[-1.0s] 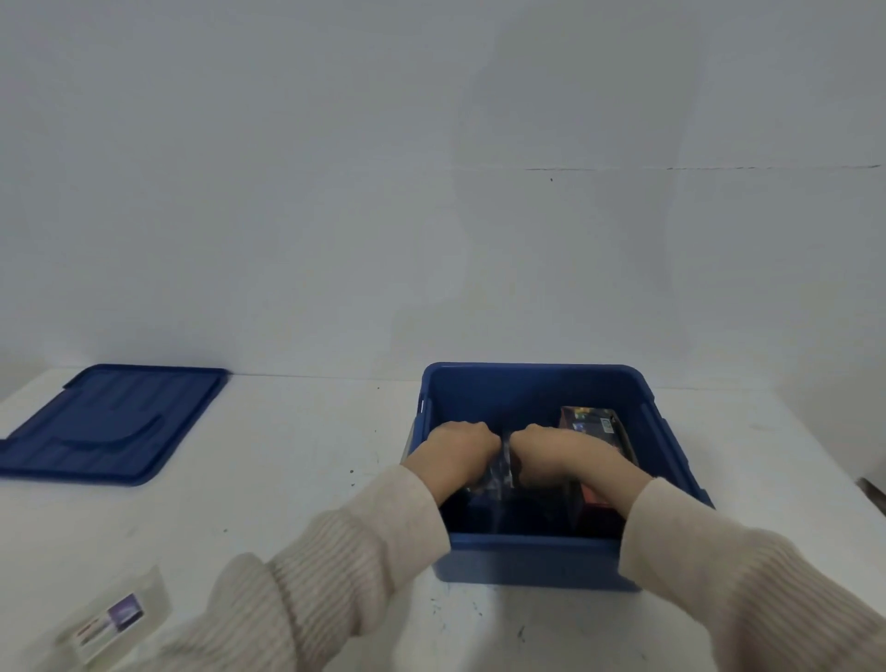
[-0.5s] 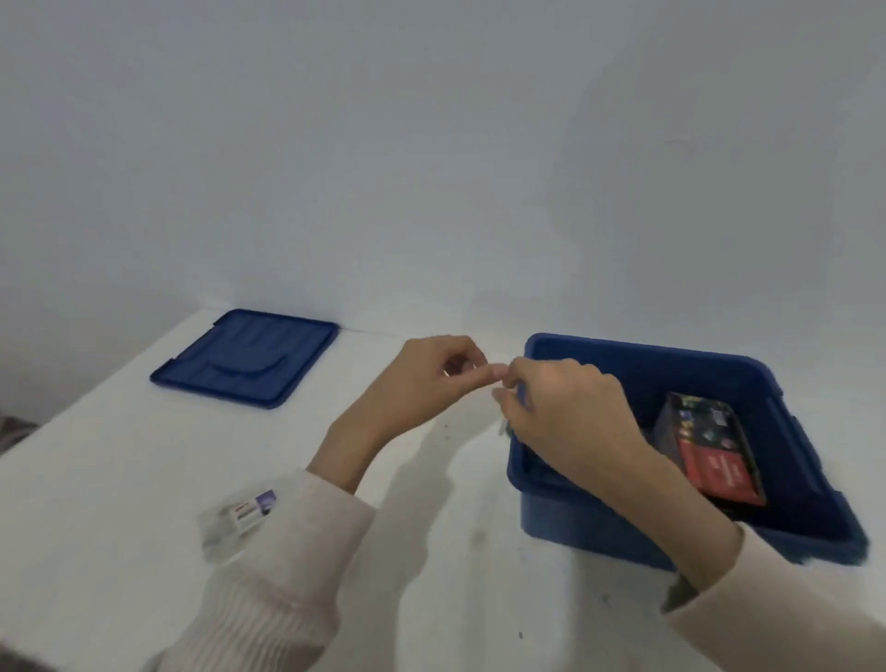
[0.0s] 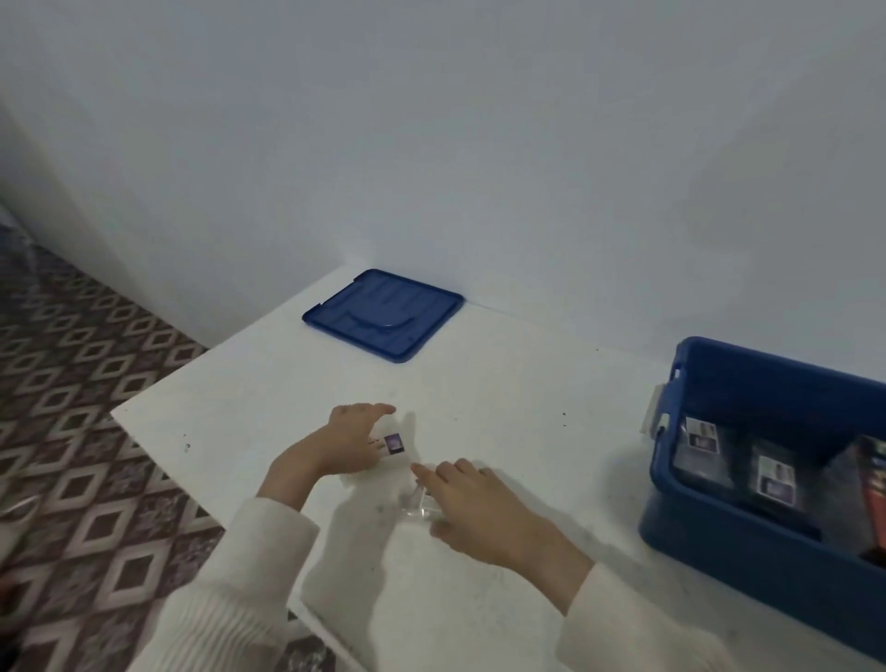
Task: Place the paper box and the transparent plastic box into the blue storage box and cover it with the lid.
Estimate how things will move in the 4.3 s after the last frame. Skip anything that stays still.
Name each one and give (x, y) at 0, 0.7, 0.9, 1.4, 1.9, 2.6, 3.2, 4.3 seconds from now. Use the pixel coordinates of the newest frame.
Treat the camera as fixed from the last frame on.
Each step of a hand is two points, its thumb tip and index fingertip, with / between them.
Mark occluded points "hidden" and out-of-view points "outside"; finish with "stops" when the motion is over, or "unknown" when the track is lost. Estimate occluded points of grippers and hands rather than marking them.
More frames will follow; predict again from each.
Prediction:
small clear plastic box with label: (381, 446) (706, 380) (711, 483) (666, 534) (655, 549) (650, 547) (576, 506) (576, 506)
small clear plastic box with label: (421, 502) (869, 339) outside (841, 453) (805, 515) (801, 534) (659, 542) (659, 542)
blue storage box: (782, 485) (782, 485) (782, 485) (782, 485) (782, 485) (782, 485) (782, 485) (610, 440)
left hand: (375, 447)/(394, 403) (750, 417)/(750, 332) (735, 494)/(761, 444) (712, 504)/(730, 468) (702, 482)/(714, 471) (729, 496)/(746, 470) (645, 382)/(664, 321) (429, 348)/(432, 332)
right hand: (431, 521)/(415, 453) (847, 344)/(848, 283) outside (822, 480)/(812, 387) (755, 488)/(765, 443) (778, 502)/(760, 483) outside (489, 356)/(531, 317)

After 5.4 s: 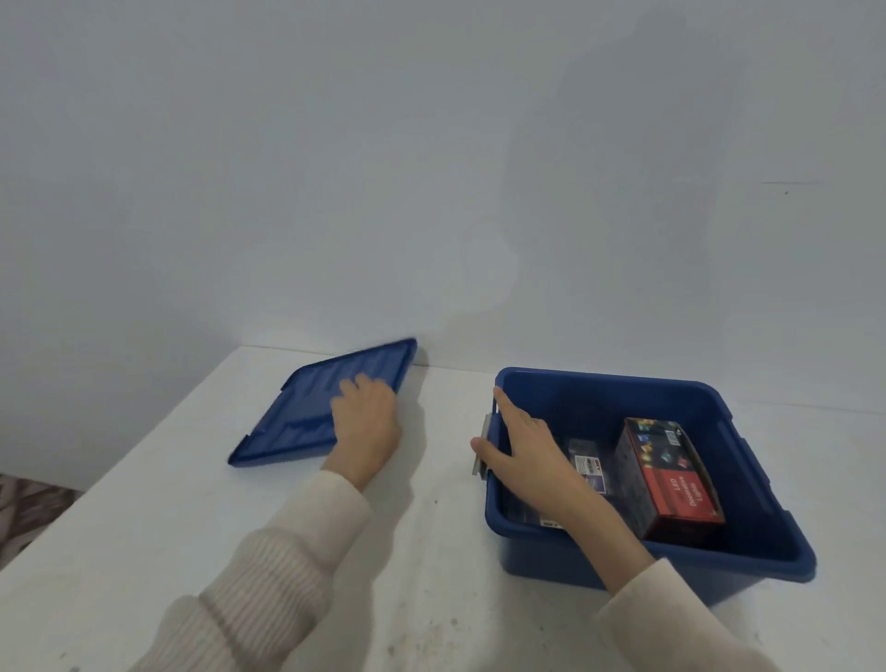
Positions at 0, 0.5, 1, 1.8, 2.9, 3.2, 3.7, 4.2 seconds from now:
blue plastic lid with handle: (325, 402) (491, 211) (614, 440) (618, 457) (619, 458) (617, 456) (620, 458) (618, 465)
blue storage box: (634, 482) (634, 482) (634, 482) (634, 482) (634, 482) (634, 482) (634, 482) (631, 522)
left hand: (374, 407)/(373, 393) (378, 188)/(352, 187) (490, 422)/(484, 400) (514, 432)/(506, 441) (509, 429)/(508, 446) (483, 407)/(513, 434) (517, 417)/(516, 433) (519, 431)/(501, 427)
right hand: (474, 432)/(496, 379) (633, 294)/(633, 285) (757, 467)/(746, 458) (729, 456)/(725, 473) (732, 454)/(728, 472) (729, 453)/(725, 470) (731, 456)/(726, 466) (734, 468)/(728, 459)

